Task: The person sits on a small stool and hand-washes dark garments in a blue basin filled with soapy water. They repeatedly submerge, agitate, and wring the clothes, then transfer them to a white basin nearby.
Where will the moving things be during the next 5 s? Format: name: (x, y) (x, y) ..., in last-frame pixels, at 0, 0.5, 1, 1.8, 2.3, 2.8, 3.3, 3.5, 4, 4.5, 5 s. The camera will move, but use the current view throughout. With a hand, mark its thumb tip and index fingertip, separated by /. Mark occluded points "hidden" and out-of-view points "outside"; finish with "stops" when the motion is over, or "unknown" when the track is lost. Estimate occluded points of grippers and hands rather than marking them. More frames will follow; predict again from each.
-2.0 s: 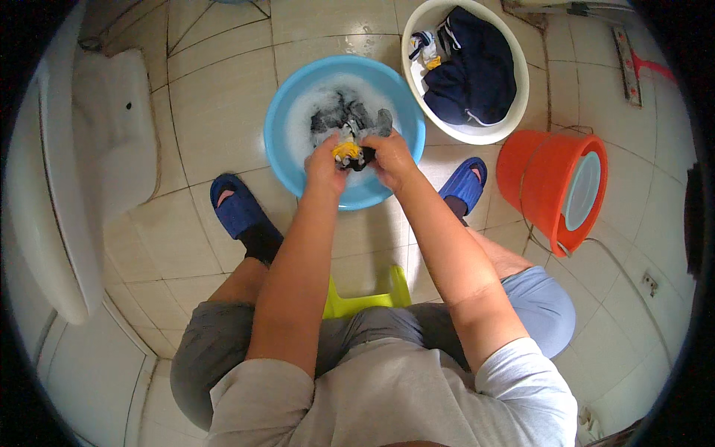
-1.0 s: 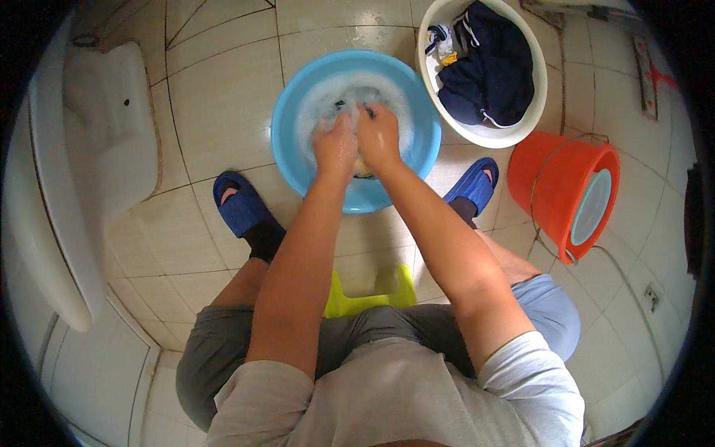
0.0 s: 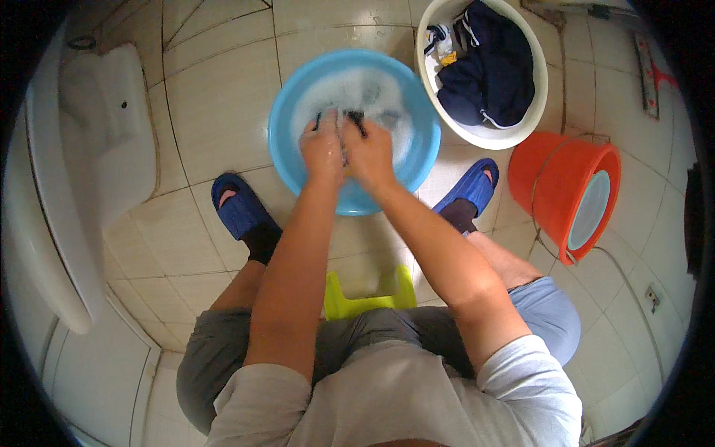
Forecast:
small black, grey and yellow garment: (347, 134) (338, 123) (338, 131) (347, 152) (344, 148) (341, 133) (345, 134) (329, 128) (341, 120) (345, 134) (336, 140)
left hand: (331, 112)/(332, 114) (350, 162)/(313, 130) (339, 164)/(335, 158) (339, 152)/(338, 154) (334, 154)/(331, 149) (331, 149)/(319, 144) (350, 153)/(319, 154) (318, 141)/(323, 150) (352, 120)/(331, 115) (317, 139)/(338, 134) (323, 124)/(322, 119)
right hand: (339, 119)/(341, 136) (337, 128)/(341, 98) (340, 128)/(351, 116) (325, 119)/(331, 115) (330, 121)/(332, 113) (342, 116)/(344, 111) (372, 118)/(391, 92) (337, 135)/(352, 112) (351, 121)/(353, 141) (347, 134)/(359, 100) (334, 124)/(347, 123)

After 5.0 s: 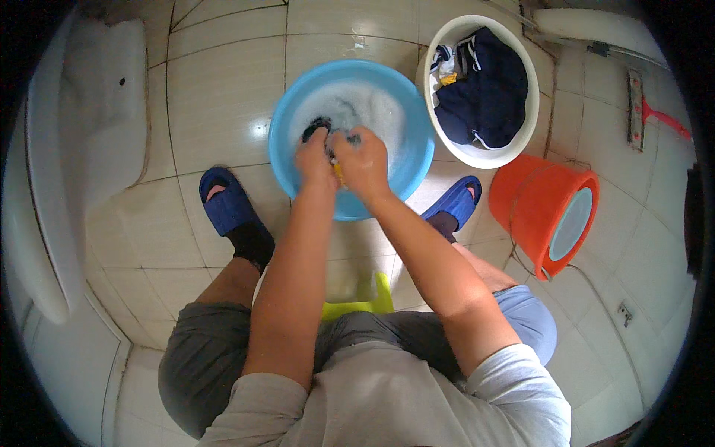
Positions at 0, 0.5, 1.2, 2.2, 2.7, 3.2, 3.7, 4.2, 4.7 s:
small black, grey and yellow garment: (332, 145) (342, 149) (348, 126) (337, 142) (335, 146) stops
left hand: (320, 128)/(319, 123) (313, 144)/(329, 140) (335, 132)/(332, 130) (351, 168)/(322, 150) (338, 169)/(331, 166) (336, 165)/(328, 162) (339, 165)/(334, 164) (337, 163)/(331, 166) (336, 165)/(328, 162)
right hand: (334, 129)/(345, 130) (329, 139)/(346, 116) (345, 108)/(364, 92) (339, 125)/(347, 97) (326, 126)/(331, 117) (330, 129)/(336, 120) (327, 126)/(333, 122) (331, 130)/(331, 111) (327, 130)/(332, 127)

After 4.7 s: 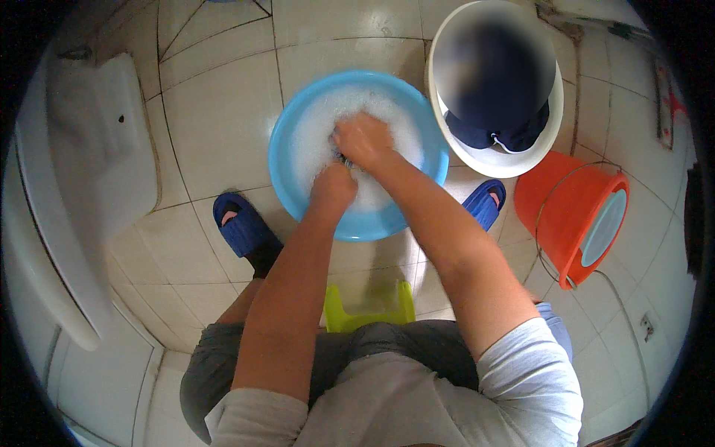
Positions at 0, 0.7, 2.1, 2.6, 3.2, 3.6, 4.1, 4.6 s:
small black, grey and yellow garment: (342, 156) (348, 151) hidden (335, 147) (356, 157) (357, 152) (357, 150) (332, 142)
left hand: (350, 175)/(342, 172) (350, 170)/(342, 169) (343, 168)/(332, 161) (335, 163)/(327, 157) (327, 163)/(299, 144) (318, 155)/(293, 144) (335, 163)/(315, 164) (309, 146)/(335, 137)
right hand: (336, 141)/(341, 137) (336, 125)/(340, 116) (307, 129)/(310, 127) (350, 115)/(354, 124) (395, 149)/(396, 145) (425, 126)/(428, 114) (385, 148)/(407, 128) (333, 153)/(338, 132)

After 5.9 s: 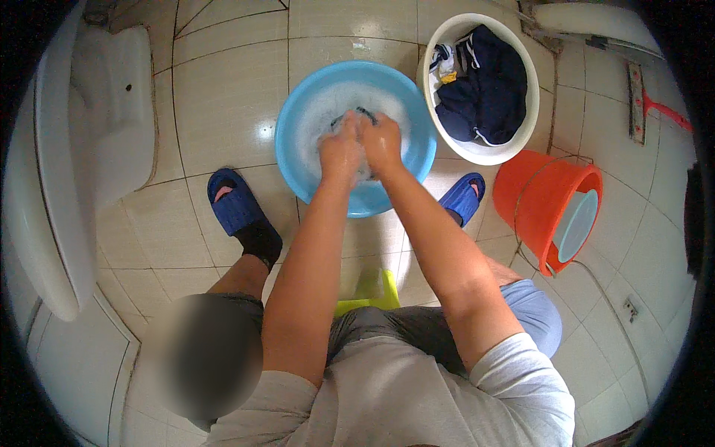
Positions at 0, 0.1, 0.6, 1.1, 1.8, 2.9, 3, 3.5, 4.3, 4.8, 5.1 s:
small black, grey and yellow garment: (360, 130) (343, 146) (346, 153) (343, 140) (333, 141) (343, 147) (352, 147) (333, 149) (332, 141) (350, 139) (342, 142)
left hand: (349, 120)/(342, 125) (337, 115)/(335, 121) (317, 145)/(326, 148) (324, 120)/(338, 124) (325, 122)/(330, 123) (337, 116)/(338, 119) (334, 126)/(338, 130) (313, 132)/(330, 125) (305, 131)/(324, 128) (334, 119)/(343, 123) (313, 137)/(324, 137)
right hand: (346, 131)/(356, 132) (345, 132)/(348, 140) (330, 143)/(341, 125) (338, 129)/(343, 144) (334, 140)/(344, 142) (349, 120)/(353, 131) (347, 124)/(356, 124) (324, 143)/(339, 139) (325, 147)/(336, 132) (353, 114)/(360, 117) (332, 140)/(346, 124)

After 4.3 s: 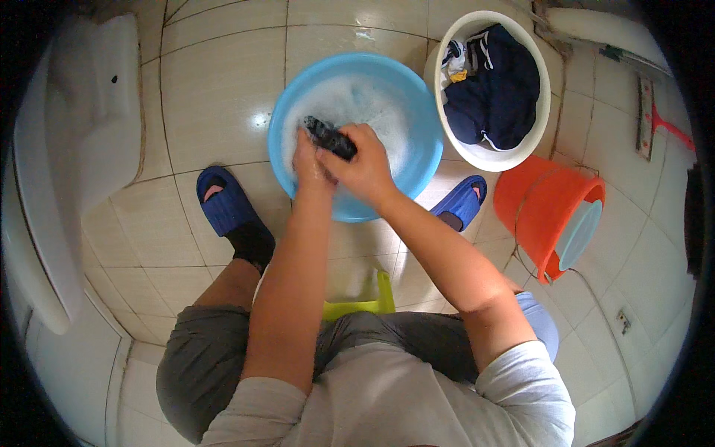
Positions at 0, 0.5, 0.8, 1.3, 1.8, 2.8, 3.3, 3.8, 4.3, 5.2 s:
small black, grey and yellow garment: (331, 139) (350, 137) (341, 139) (353, 134) (335, 142) (350, 126) (333, 139) (307, 129) (366, 153) hidden
left hand: (301, 126)/(322, 123) (334, 116)/(342, 118) (310, 133)/(322, 132) (335, 113)/(340, 119) (307, 122)/(326, 115) (324, 114)/(344, 122) (324, 115)/(352, 128) (314, 111)/(331, 115) (364, 141)/(352, 152) (381, 244)/(380, 239)
right hand: (324, 146)/(336, 129) (355, 111)/(362, 114) (331, 138)/(347, 120) (352, 124)/(361, 118) (328, 144)/(339, 126) (339, 131)/(348, 134) (338, 128)/(352, 120) (316, 147)/(329, 131) (362, 135)/(354, 133) (342, 184)/(335, 192)

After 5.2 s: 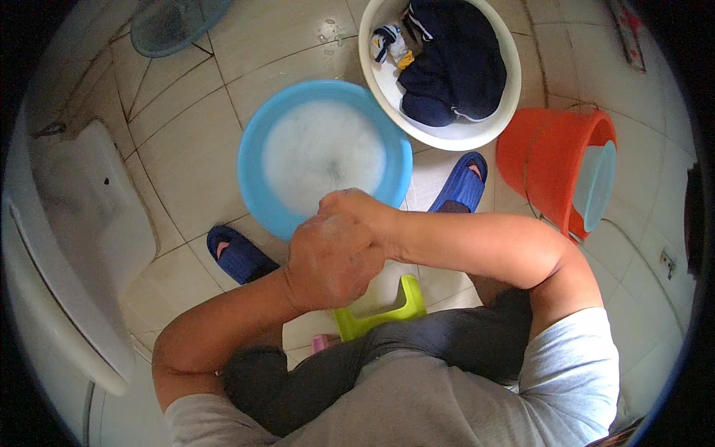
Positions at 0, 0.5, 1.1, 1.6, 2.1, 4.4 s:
small black, grey and yellow garment: hidden hidden (411, 36) (394, 70) stops
dark navy garment with white stripes: (456, 63) (456, 63) (456, 63) (462, 63) hidden (360, 214)
left hand: (362, 267)/(357, 264) (363, 264)/(363, 260) (433, 64)/(441, 37) (392, 147)/(374, 118) unknown
right hand: (318, 217)/(314, 226) (323, 234)/(325, 239) (435, 63)/(437, 65) (476, 52)/(489, 37) unknown

